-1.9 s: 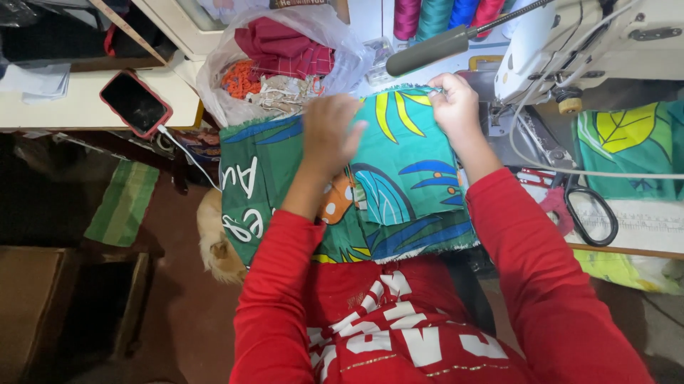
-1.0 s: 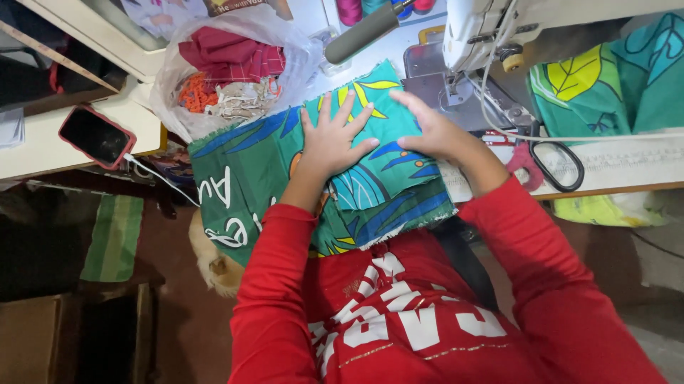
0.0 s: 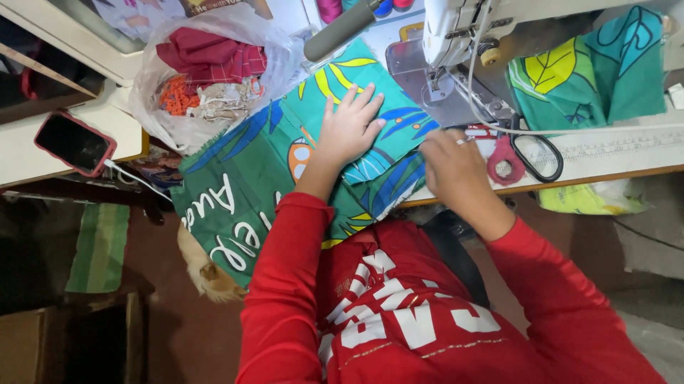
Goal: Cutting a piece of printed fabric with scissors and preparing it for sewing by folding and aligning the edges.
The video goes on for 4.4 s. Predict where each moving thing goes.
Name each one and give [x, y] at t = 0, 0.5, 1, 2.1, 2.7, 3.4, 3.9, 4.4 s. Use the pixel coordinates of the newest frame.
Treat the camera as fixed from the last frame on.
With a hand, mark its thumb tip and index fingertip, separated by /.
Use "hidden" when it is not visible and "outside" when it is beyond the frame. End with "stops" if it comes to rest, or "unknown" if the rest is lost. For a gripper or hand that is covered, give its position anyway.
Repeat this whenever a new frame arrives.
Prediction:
small teal leaf-print fabric piece: [362, 115] [363, 105] [359, 102] [361, 107] stops
left hand: [380, 121]/[383, 98] [418, 163]/[407, 127] [385, 122]/[379, 123] [404, 132]/[403, 135] [399, 130]/[402, 106] [390, 125]/[399, 106] stops
right hand: [429, 155]/[423, 149] [414, 168]/[413, 155] [430, 144]/[424, 131] [430, 130]/[420, 105] [427, 133]/[417, 127] [400, 144]/[401, 122] [391, 155]/[395, 135] [392, 154]/[396, 136]

